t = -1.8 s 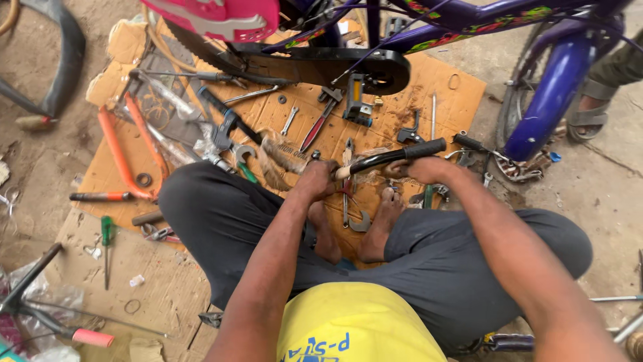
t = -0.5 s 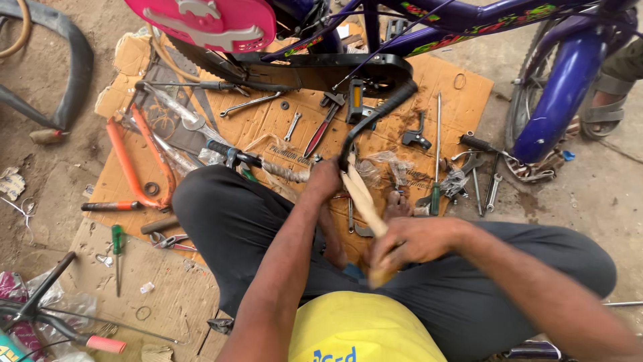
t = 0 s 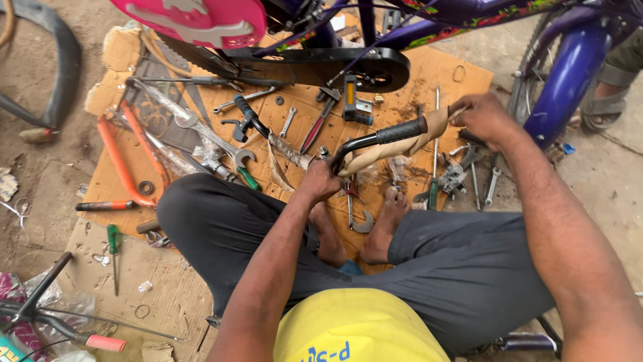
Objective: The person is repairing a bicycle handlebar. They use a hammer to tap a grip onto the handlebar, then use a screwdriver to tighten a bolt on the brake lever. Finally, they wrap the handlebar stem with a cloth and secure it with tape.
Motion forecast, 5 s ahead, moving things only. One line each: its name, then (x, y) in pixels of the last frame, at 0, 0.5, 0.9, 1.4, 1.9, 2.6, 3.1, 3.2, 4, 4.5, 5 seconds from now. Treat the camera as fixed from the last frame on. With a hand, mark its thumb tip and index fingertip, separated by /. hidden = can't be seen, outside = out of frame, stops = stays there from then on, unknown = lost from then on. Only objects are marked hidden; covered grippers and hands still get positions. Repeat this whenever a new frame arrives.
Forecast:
black bicycle handlebar: (321, 169) (314, 172) (314, 170) (317, 169) (315, 165) (316, 165) (316, 169) (317, 163) (323, 176) (312, 173) (305, 164)
plain black rubber grip: (401, 131) (372, 140) (372, 144) (379, 134) (379, 140) (366, 134) (386, 123) (385, 117) (401, 205) (411, 177) (417, 159)
brown paper wrapping strip: (402, 146) (339, 186) (353, 234) (454, 154) (457, 144) stops
left hand: (342, 179)/(339, 166) (341, 145)/(336, 141) (338, 146)/(340, 136) (344, 146)/(341, 137) (342, 150)/(345, 141) (344, 142)/(343, 132) (354, 133)/(353, 129) (352, 132)/(355, 125) (367, 188)/(365, 177) (342, 180)/(337, 169) (346, 167)/(342, 154)
right hand: (453, 123)/(448, 113) (335, 198)/(343, 181) (338, 213)/(353, 211) (389, 196)/(403, 163) (339, 191)/(340, 191) (385, 167)/(393, 137) (390, 127)/(389, 124) (386, 119)/(388, 119) (394, 213)/(392, 202) (480, 236)/(467, 205) (415, 165)/(420, 159)

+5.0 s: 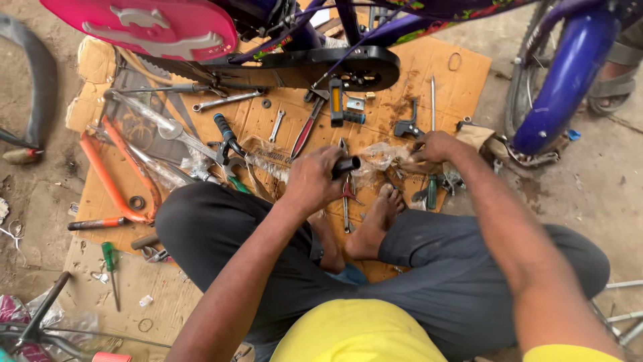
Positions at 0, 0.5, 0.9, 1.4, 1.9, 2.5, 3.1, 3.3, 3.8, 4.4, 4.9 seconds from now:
plain black rubber grip: (420, 153) (405, 144) stops
black brake lever: (406, 128) (413, 133) (484, 139) (334, 139) (290, 108) (227, 105) (333, 116) (267, 116) (289, 120) (292, 144) (305, 167)
paper and plastic handlebar wrapping: (267, 167) (272, 165) (269, 174) (265, 171) (266, 163) (265, 157) (273, 162) (272, 159) (274, 158) (271, 162) (272, 150)
left hand: (345, 173)/(340, 159) (350, 159)/(345, 148) (352, 160)/(345, 154) (355, 164)/(347, 159) (342, 167)/(342, 160) (349, 180)/(344, 167) (352, 161)/(350, 152) (347, 162)/(344, 153) (342, 160)/(347, 156) (339, 158)/(345, 154) (337, 150)/(335, 147)
right hand: (418, 157)/(423, 150) (411, 142)/(421, 143) (470, 148)/(476, 108) (374, 114)/(370, 102) (347, 120)/(346, 129) (349, 177)/(346, 169) (391, 97)/(393, 76) (385, 167)/(355, 130) (348, 128)/(305, 116) (331, 141)/(306, 123) (320, 166)/(313, 154)

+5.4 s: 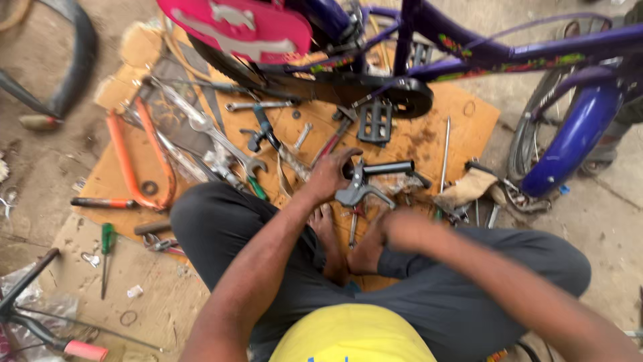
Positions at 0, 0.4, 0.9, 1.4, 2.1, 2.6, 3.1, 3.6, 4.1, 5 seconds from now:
black bicycle handlebar: (315, 179) (319, 168) (317, 175) (323, 185) (320, 179) (323, 179) (322, 177) (323, 179) (323, 180) (333, 185)
black grip with blue ends: hidden hidden (428, 169) (433, 176) (436, 146) (429, 171) (395, 178) (390, 177) (382, 180) (401, 199)
black brake lever: (358, 191) (351, 198) (359, 189) (354, 200) (353, 192) (355, 197) (355, 204) (355, 202) (350, 201) (372, 221)
paper and plastic handlebar wrapping: (292, 164) (301, 155) (295, 158) (297, 171) (295, 165) (298, 166) (300, 166) (300, 163) (298, 165) (306, 170)
left hand: (358, 178)/(361, 151) (341, 187)/(362, 170) (354, 171)/(368, 162) (374, 156)/(356, 178) (368, 150)/(368, 168) (369, 151)/(369, 165) (366, 149)/(367, 167) (368, 151)/(372, 163) (364, 152)/(368, 164) (381, 171)/(382, 173)
right hand: (386, 241)/(382, 232) (372, 165)/(377, 144) (414, 181)/(411, 171) (433, 187)/(430, 169) (432, 147)/(457, 123) (423, 184)/(429, 160) (390, 186)/(376, 162) (380, 190)/(375, 169) (384, 187)/(375, 167) (399, 213)/(387, 184)

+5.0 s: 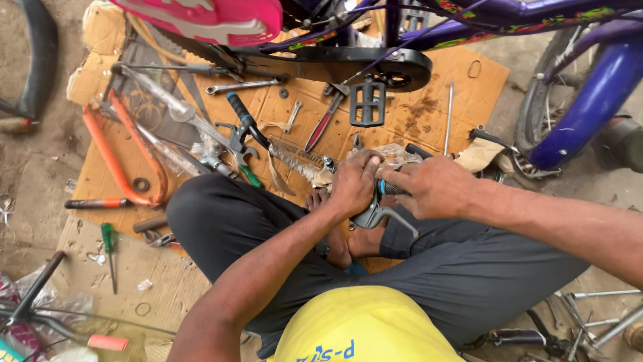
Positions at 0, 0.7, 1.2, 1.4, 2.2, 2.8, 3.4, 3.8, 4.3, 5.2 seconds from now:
black bicycle handlebar: (327, 179) (336, 198) (341, 191) (339, 193) (349, 207) (342, 191) (382, 178) (374, 181) (399, 173) (395, 138)
black grip with blue ends: (402, 188) (445, 166) (451, 211) (451, 210) (470, 236) (496, 242) (521, 247) (493, 241) (515, 239) hidden
black brake lever: (372, 214) (416, 193) (416, 225) (416, 223) (413, 250) (400, 247) (496, 212) (465, 209) (486, 211) hidden
paper and plastic handlebar wrapping: (295, 166) (304, 195) (307, 170) (307, 168) (303, 163) (299, 125) (398, 172) (394, 176) (419, 170) (425, 177)
left hand: (377, 159)/(379, 160) (406, 196)/(399, 184) (375, 204)/(371, 194) (374, 202)/(368, 192) (307, 161)/(291, 169) (295, 149)/(299, 156) (454, 213)/(451, 206) (444, 235)/(441, 218) (417, 190)/(397, 172) (300, 149)/(310, 155)
right hand: (400, 204)/(386, 173) (452, 133)/(462, 115) (433, 194)/(435, 173) (441, 186)/(443, 166) (387, 238)/(389, 212) (387, 242)/(393, 221) (382, 176)/(391, 155) (391, 179)/(391, 175) (398, 176)/(402, 176) (413, 137)/(413, 135)

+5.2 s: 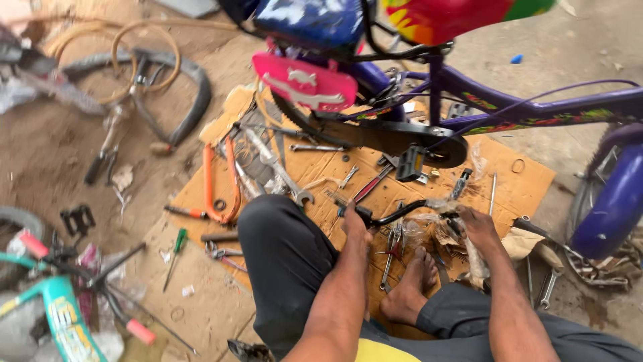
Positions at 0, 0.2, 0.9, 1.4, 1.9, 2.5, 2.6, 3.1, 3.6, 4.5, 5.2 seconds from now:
black bicycle handlebar: (442, 207) (447, 202) (458, 249) (485, 243) (485, 240) (484, 239) (485, 236) (474, 232) (470, 230) (470, 229) (463, 234)
black grip with blue ends: hidden hidden (433, 210) (445, 211) (452, 200) (440, 193) (445, 194) (445, 197) (445, 198) (448, 201) (446, 205)
black brake lever: hidden hidden (472, 210) (488, 209) (494, 199) (484, 194) (488, 196) (488, 197) (490, 198) (492, 201) (488, 204)
long green-handled screwdriver: (491, 206) (491, 206) (491, 206) (504, 226) (618, 204) (594, 329) (616, 330) (627, 323) outside (639, 330) (638, 297)
brown paper wrapping strip: (520, 243) (520, 243) (520, 243) (520, 243) (548, 245) (529, 318) (535, 318) (511, 244) stops
paper and plastic handlebar wrapping: (470, 251) (468, 246) (471, 270) (495, 255) (500, 260) (496, 258) (498, 258) (495, 262) stops
left hand: (354, 200)/(362, 209) (361, 186)/(366, 192) (463, 229)/(454, 208) (485, 230)/(477, 210) (488, 224)/(475, 206) (481, 213)/(468, 197) (484, 216)/(471, 200) (483, 217)/(470, 204) (480, 218)/(472, 203) (484, 221)/(474, 207) (479, 225)/(474, 207)
right hand: (459, 210)/(461, 210) (461, 212)/(464, 214) (487, 253)/(499, 252) (486, 255)/(493, 256) (552, 245)/(551, 244) outside/(524, 350) outside outside outside outside outside

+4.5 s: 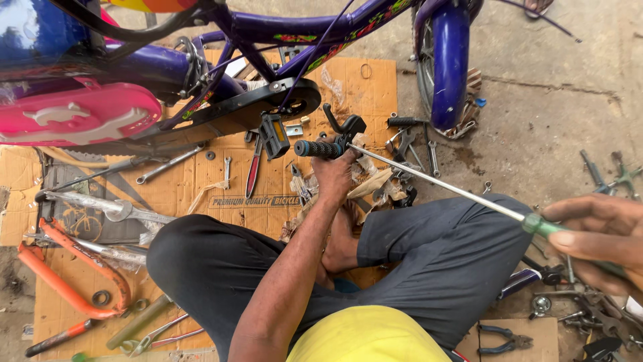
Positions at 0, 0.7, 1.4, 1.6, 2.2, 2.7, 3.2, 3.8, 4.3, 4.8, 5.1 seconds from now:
black bicycle handlebar: (350, 163) (347, 169) (349, 170) (347, 170) (342, 170) (340, 169) (336, 165) (330, 139) (317, 141) stops
black grip with blue ends: (318, 149) (320, 152) (319, 157) (315, 154) (308, 156) (311, 151) (300, 149) (260, 184) (236, 211) (230, 222) (234, 220)
black brake lever: (352, 128) (352, 132) (352, 135) (349, 131) (345, 133) (344, 132) (335, 126) (281, 149) (255, 174) (247, 187) (251, 185)
long green-handled screwdriver: (482, 201) (467, 206) (477, 212) (458, 213) (456, 209) (454, 204) (446, 210) (485, 216) (465, 215) (461, 217) (459, 216)
paper and plastic handlebar wrapping: (380, 181) (380, 180) (382, 183) (381, 183) (377, 183) (365, 176) (358, 169) (352, 152) (330, 150) (327, 157) (328, 155)
left hand: (356, 150)/(342, 142) (355, 154)/(343, 140) (356, 153)/(342, 144) (351, 153)/(335, 148) (345, 152)/(332, 147) (343, 153)/(329, 144) (338, 147)/(324, 145) (303, 158)/(300, 161) (388, 174)/(385, 149) (385, 176)/(381, 162) (390, 179)/(382, 163)
right hand: (561, 245)/(560, 221) (541, 265)/(541, 237) (552, 257)/(545, 224) (564, 288)/(530, 258) (543, 277)/(509, 249) (518, 270)/(502, 238) (503, 264)/(496, 233) (513, 262)/(519, 240) (489, 264)/(494, 246) (487, 267)/(488, 246) (482, 270)/(485, 248)

